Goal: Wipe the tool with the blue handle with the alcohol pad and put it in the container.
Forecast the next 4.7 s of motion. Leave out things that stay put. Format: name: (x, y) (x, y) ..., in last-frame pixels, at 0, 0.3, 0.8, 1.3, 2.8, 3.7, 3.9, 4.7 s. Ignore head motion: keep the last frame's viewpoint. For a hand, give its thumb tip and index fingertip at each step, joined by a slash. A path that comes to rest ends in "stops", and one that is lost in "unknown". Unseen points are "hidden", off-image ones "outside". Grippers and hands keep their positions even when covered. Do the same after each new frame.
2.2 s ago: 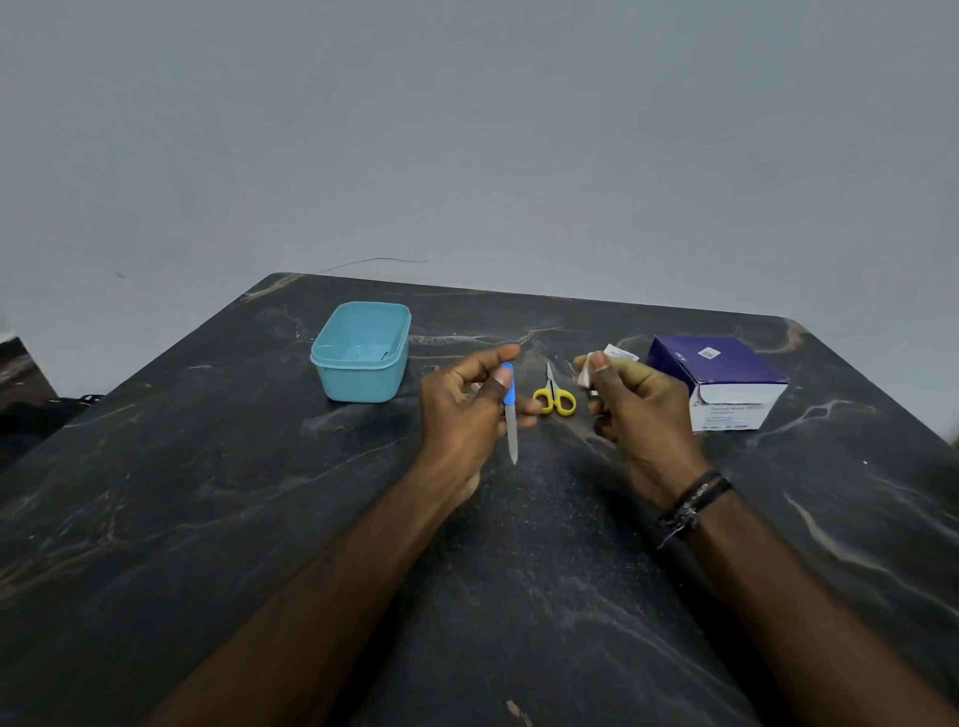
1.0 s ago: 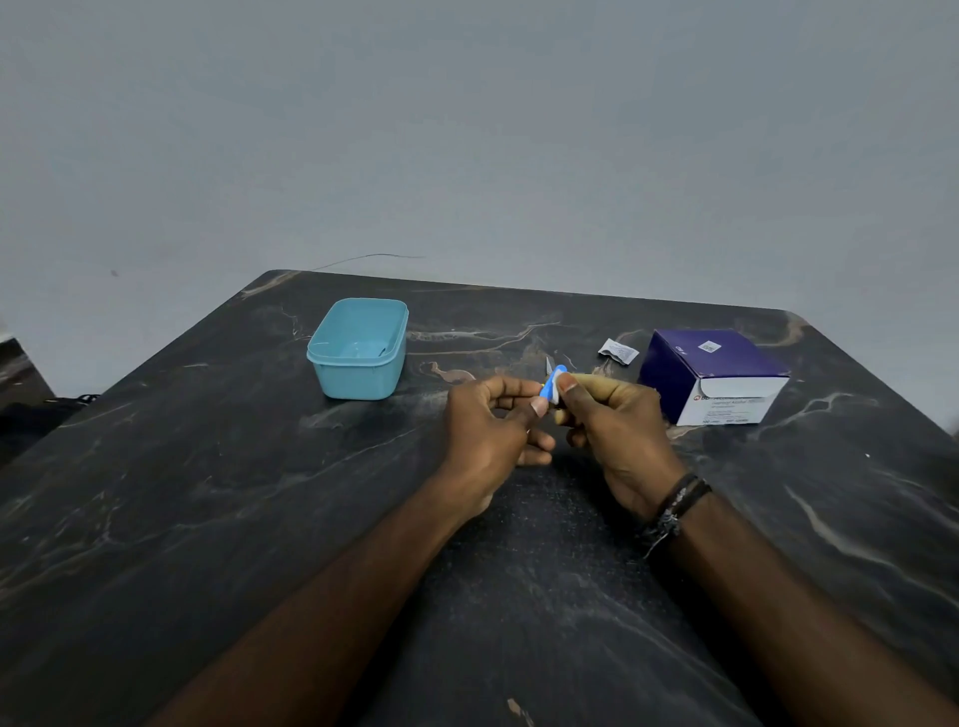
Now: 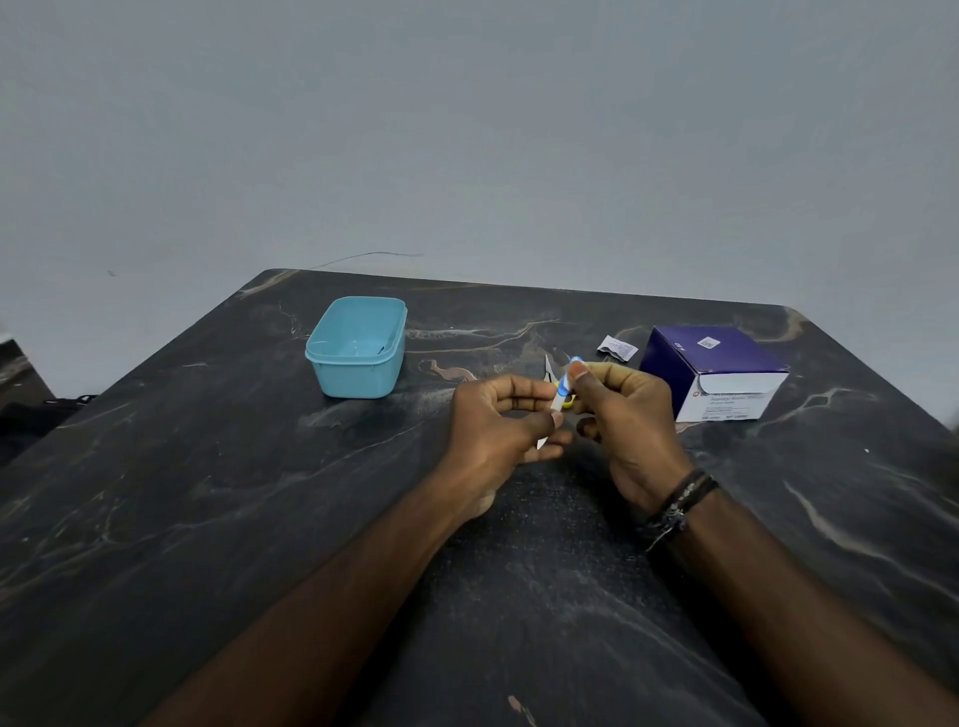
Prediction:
blue-handled nail file: (557, 402) (552, 402) (553, 402) (550, 400) (504, 378) (508, 379) (512, 379) (533, 402)
white alcohol pad: (574, 369) (562, 376) (563, 375) (577, 365) (546, 391) (545, 401) (538, 409) (538, 406)
left hand: (560, 415)/(554, 398) (557, 415)/(549, 397) (554, 416)/(546, 398) (549, 411)/(543, 396) (499, 363)/(477, 355) (507, 365)/(477, 346) (509, 364)/(491, 353) (535, 383)/(528, 370)
right hand: (572, 361)/(560, 383) (557, 375)/(545, 390) (558, 374)/(547, 388) (567, 365)/(556, 381) (539, 396)/(540, 413) (532, 412)/(533, 427) (527, 422)/(532, 438) (526, 415)/(530, 435)

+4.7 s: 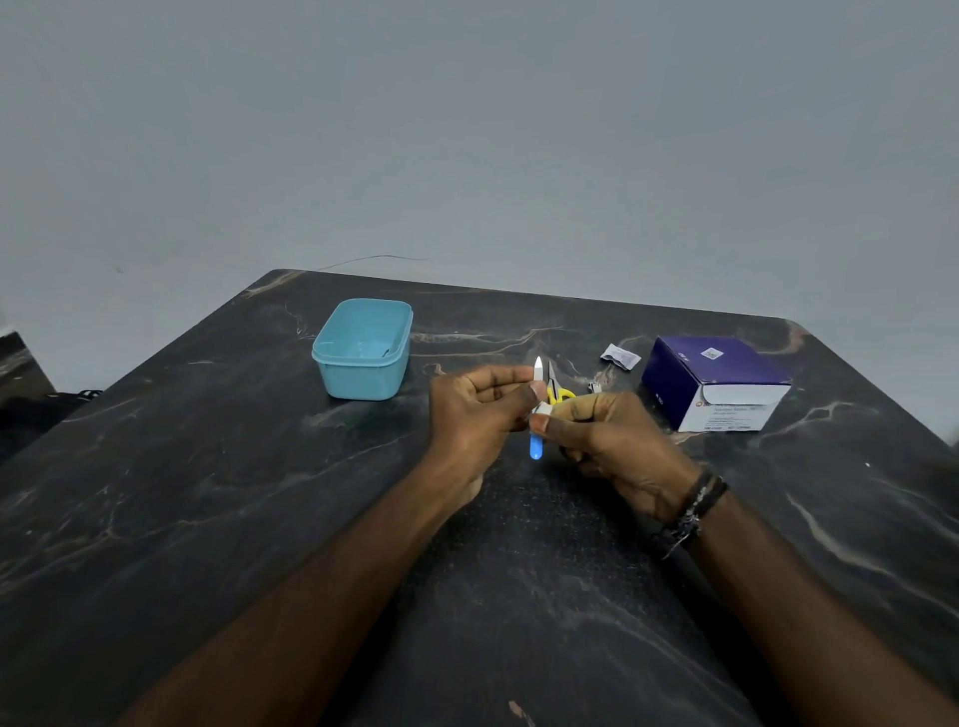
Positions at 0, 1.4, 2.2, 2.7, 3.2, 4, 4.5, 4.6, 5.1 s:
blue-handled nail file: (538, 408) (576, 377) (578, 391) (580, 390) (509, 377) (521, 409) (534, 431) stops
white alcohol pad: (542, 412) (579, 378) (605, 361) (615, 354) (543, 414) (537, 420) (540, 417) stops
left hand: (540, 389)/(534, 376) (561, 404)/(552, 403) (558, 423)/(555, 420) (553, 417)/(553, 414) (488, 347)/(485, 354) (514, 367)/(513, 361) (534, 382)/(535, 381) stops
right hand: (530, 421)/(534, 441) (567, 380)/(562, 400) (594, 359)/(587, 376) (612, 351)/(601, 366) (537, 417)/(539, 433) (528, 424)/(531, 445) (531, 422)/(530, 442) (533, 419)/(531, 438) (536, 418)/(533, 434)

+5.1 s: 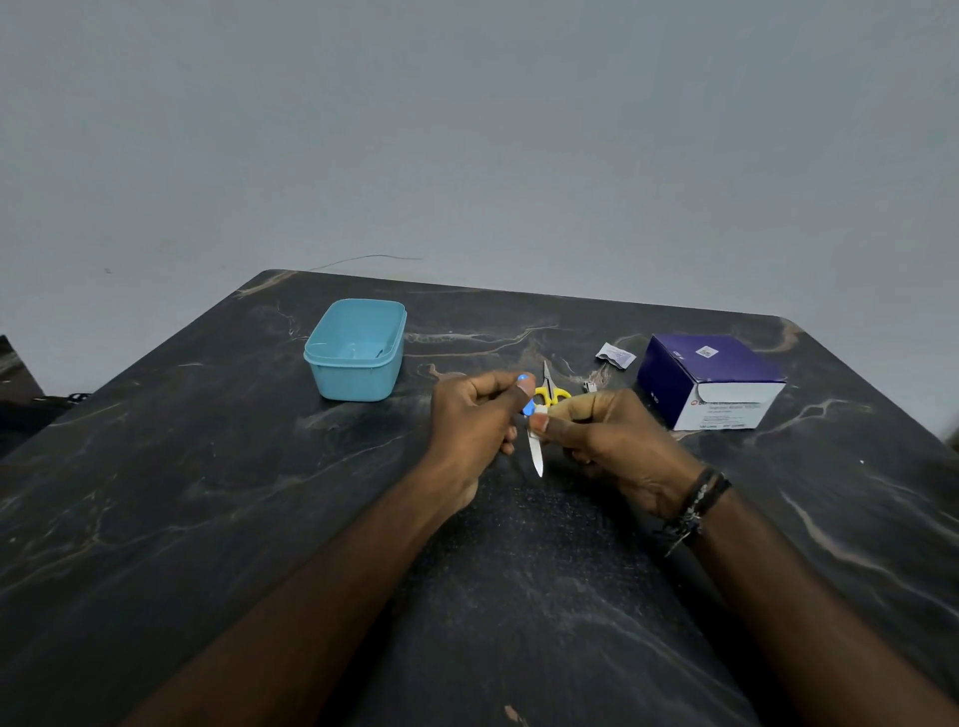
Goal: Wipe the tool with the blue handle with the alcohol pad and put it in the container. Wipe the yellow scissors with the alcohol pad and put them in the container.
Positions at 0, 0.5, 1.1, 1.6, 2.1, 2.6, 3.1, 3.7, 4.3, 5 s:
blue-handled nail file: (533, 429) (487, 366) (336, 273) (346, 305) (355, 331) (362, 352) stops
white alcohol pad: (541, 414) (534, 427) (532, 420) (532, 422) (579, 376) (621, 367) (617, 368) (588, 381) (560, 394) (559, 399)
yellow scissors: (550, 390) (550, 390) (550, 390) (550, 390) (550, 390) (550, 390) (553, 393) (534, 372) (502, 366) (528, 371)
left hand: (528, 379)/(529, 381) (460, 347)/(460, 349) (327, 280)/(324, 298) (347, 355)/(302, 351) (354, 314)/(336, 313) (537, 370)/(522, 378) (553, 396)/(531, 394) (508, 360)/(507, 364) (494, 392)/(489, 382) (528, 399)/(524, 389)
right hand: (531, 418)/(528, 434) (525, 426)/(529, 449) (524, 420)/(528, 445) (523, 418)/(527, 445) (578, 369)/(566, 388) (625, 362)/(613, 366) (617, 369)/(620, 348) (577, 373)/(586, 375) (558, 403)/(562, 387) (574, 400)/(563, 400)

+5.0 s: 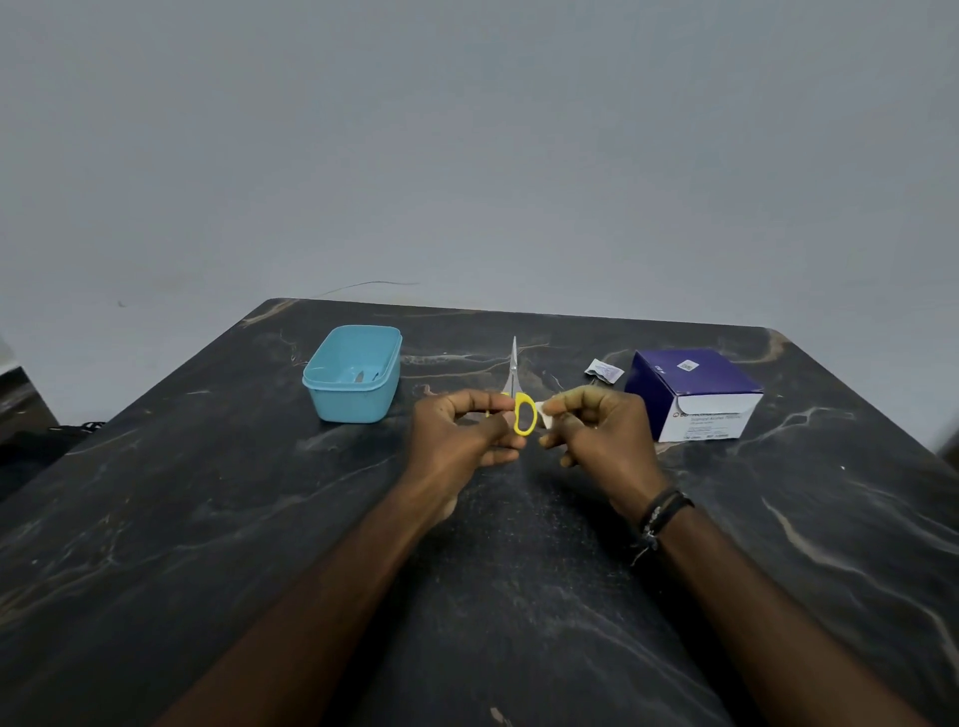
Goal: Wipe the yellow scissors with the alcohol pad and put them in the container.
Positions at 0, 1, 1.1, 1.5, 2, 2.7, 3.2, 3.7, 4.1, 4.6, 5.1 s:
yellow scissors: (514, 390) (520, 381) (505, 380) (498, 382) (523, 427) (524, 430) (525, 440) (513, 439) (527, 436) (523, 430) (521, 430)
left hand: (514, 416)/(510, 407) (481, 393)/(473, 383) (465, 383)/(460, 378) (450, 368)/(453, 367) (488, 384)/(493, 391) (491, 388)/(492, 394) (499, 391)/(501, 395) (492, 385)/(492, 392) (526, 425)/(515, 391) (521, 431)/(517, 410) (517, 430)/(517, 406)
right hand: (559, 415)/(548, 416) (549, 401)/(545, 413) (548, 399)/(544, 411) (547, 403)/(540, 405) (536, 416)/(532, 411) (535, 416)/(532, 413) (528, 429)/(516, 434) (532, 422)/(524, 434) (544, 407)/(537, 424) (531, 418)/(527, 431) (525, 420)/(523, 434)

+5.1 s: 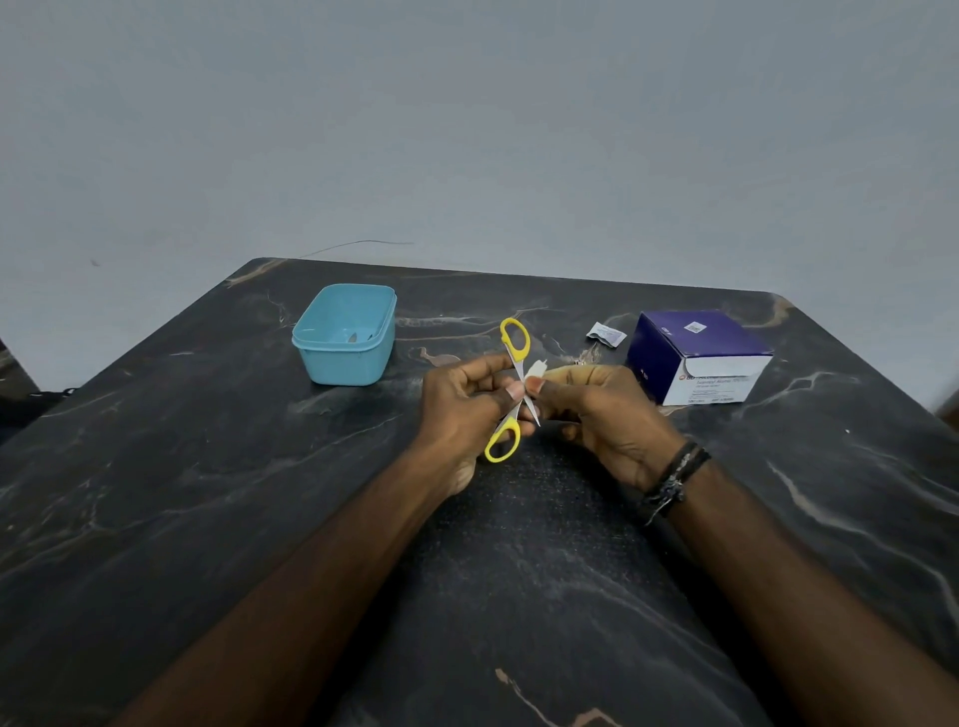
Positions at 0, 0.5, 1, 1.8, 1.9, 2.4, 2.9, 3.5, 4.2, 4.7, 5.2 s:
white alcohol pad: (536, 373) (538, 372) (550, 365) (541, 371) (558, 354) (524, 396) (522, 409) (523, 408) (524, 413) (527, 424) (548, 380)
yellow scissors: (524, 391) (525, 392) (530, 393) (527, 392) (530, 393) (508, 378) (517, 389) (521, 392) (516, 389) (512, 387) (533, 401)
left hand: (520, 392)/(520, 367) (518, 390)/(522, 365) (523, 395)/(522, 369) (518, 394)/(517, 369) (521, 394)/(520, 368) (503, 378)/(505, 352) (515, 386)/(524, 365) (515, 392)/(525, 370) (514, 386)/(521, 367) (509, 383)/(513, 364) (528, 399)/(513, 355)
right hand: (528, 382)/(525, 396) (528, 383)/(529, 397) (539, 377)/(540, 388) (532, 383)/(533, 396) (548, 365)/(549, 378) (524, 402)/(524, 415) (519, 417)/(522, 431) (521, 416)/(528, 429) (523, 421)/(527, 435) (524, 429)/(529, 439) (545, 389)/(542, 395)

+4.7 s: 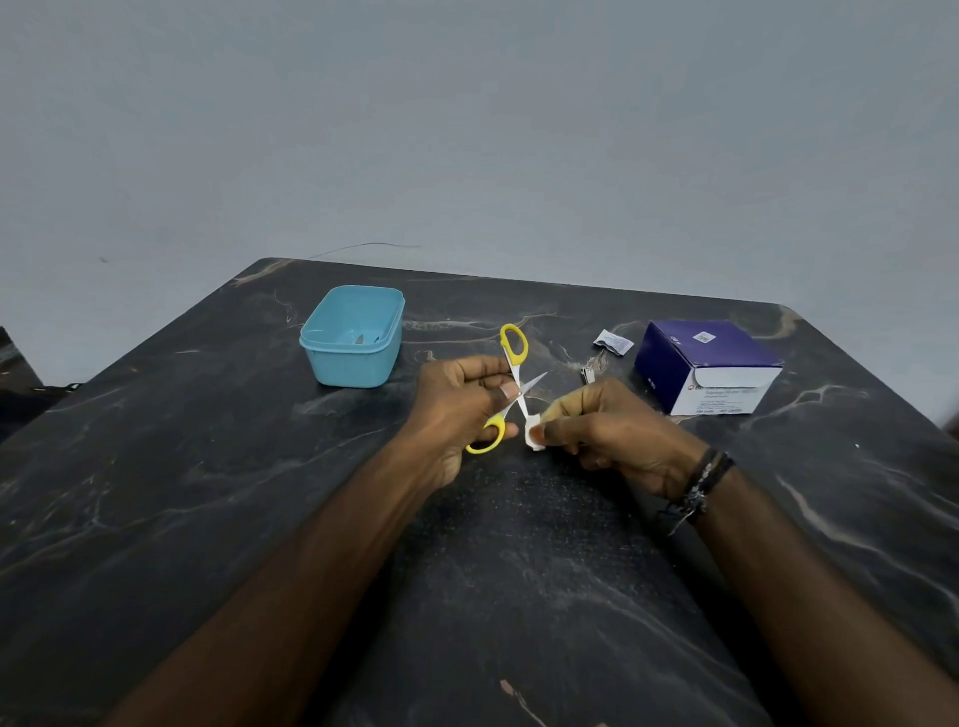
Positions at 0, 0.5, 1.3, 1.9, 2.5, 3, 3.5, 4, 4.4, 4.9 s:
white alcohol pad: (533, 430) (555, 387) (551, 381) (558, 377) (572, 370) (578, 368) (591, 381) (590, 403) (603, 358) (553, 400)
yellow scissors: (520, 393) (540, 408) (542, 413) (545, 417) (544, 430) (541, 425) (531, 436) (522, 447) (524, 359) (494, 352)
left hand: (517, 389)/(521, 370) (536, 406)/(521, 361) (535, 406)/(513, 366) (541, 413)/(529, 371) (535, 428)/(546, 384) (533, 420)/(545, 391) (523, 429)/(545, 412) (516, 440)/(534, 414) (498, 349)/(463, 342) (497, 360)/(490, 344)
right hand: (531, 436)/(535, 446) (553, 396)/(550, 402) (542, 396)/(540, 404) (548, 385)/(546, 395) (561, 382)/(558, 395) (566, 384)/(566, 393) (583, 400)/(575, 406) (584, 427)/(587, 435) (591, 368)/(587, 384) (539, 419)/(543, 422)

